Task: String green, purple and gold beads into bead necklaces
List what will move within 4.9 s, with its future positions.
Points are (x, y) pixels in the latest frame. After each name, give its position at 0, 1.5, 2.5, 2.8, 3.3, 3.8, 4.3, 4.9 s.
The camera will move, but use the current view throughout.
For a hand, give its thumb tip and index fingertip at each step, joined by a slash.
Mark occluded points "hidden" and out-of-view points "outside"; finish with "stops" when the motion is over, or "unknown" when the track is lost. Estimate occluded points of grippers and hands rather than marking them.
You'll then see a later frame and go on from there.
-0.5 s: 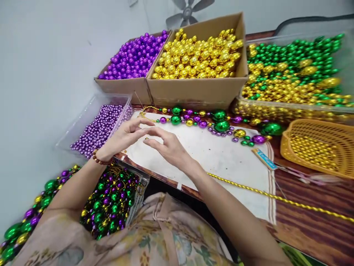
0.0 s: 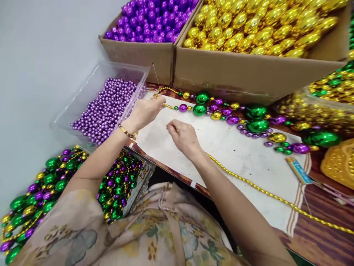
long gold bead strand bundle: (265, 192) (271, 211) (185, 182) (238, 197) (332, 210) outside outside (186, 181)
left hand: (161, 107)/(159, 105) (144, 149)/(139, 151) (132, 145)/(129, 150) (131, 146)/(129, 149) (131, 146)/(128, 149) (130, 144)/(127, 146) (132, 144)/(129, 147) (131, 145)/(129, 150)
right hand: (169, 128)/(166, 133) (208, 192)/(206, 188) (197, 192)/(195, 187) (196, 189)/(193, 187) (194, 186)/(193, 188) (200, 185)/(197, 181) (196, 188)/(193, 187) (193, 184)/(193, 187)

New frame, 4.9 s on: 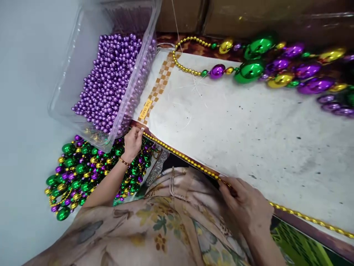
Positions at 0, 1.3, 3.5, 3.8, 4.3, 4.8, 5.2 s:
short gold bead strand: hidden (318, 191) (229, 97) stops
left hand: (142, 130)/(140, 135) (339, 209)/(308, 205) (238, 138)/(220, 124) unknown

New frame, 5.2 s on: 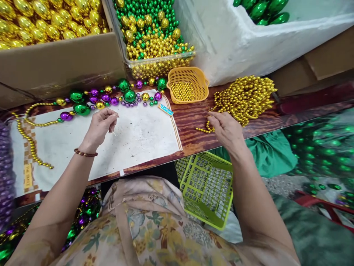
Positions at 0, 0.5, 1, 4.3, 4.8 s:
long gold bead strand bundle: (243, 100) (243, 100) (243, 100) (248, 103) (257, 103)
pink thread snips: (184, 119) (174, 127) (158, 130) (151, 122) hidden
left hand: (119, 115)/(116, 117) (116, 120)/(113, 122) (101, 122)/(99, 125) (233, 102)/(231, 94) (242, 117)/(239, 117)
right hand: (210, 117)/(206, 114) (174, 129)/(176, 127) (157, 133)/(158, 127) unknown

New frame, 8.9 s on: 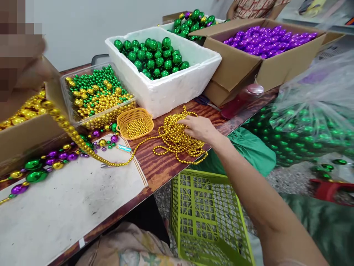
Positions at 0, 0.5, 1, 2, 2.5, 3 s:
long gold bead strand bundle: (181, 135) (180, 133) (181, 137) (178, 136) (177, 138) (170, 142)
right hand: (184, 129)/(177, 124) (189, 110)/(187, 113) (177, 121)/(178, 119) (171, 136)/(170, 137) (178, 120)/(183, 120) (189, 126)/(195, 125)

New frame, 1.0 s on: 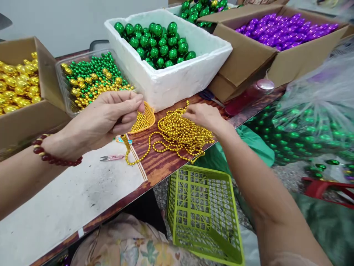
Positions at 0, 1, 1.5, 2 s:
long gold bead strand bundle: (184, 132) (180, 131) (179, 133) (173, 137)
right hand: (180, 115)/(180, 114) (172, 131)/(171, 132) (181, 114)/(186, 114) (193, 121)/(199, 120)

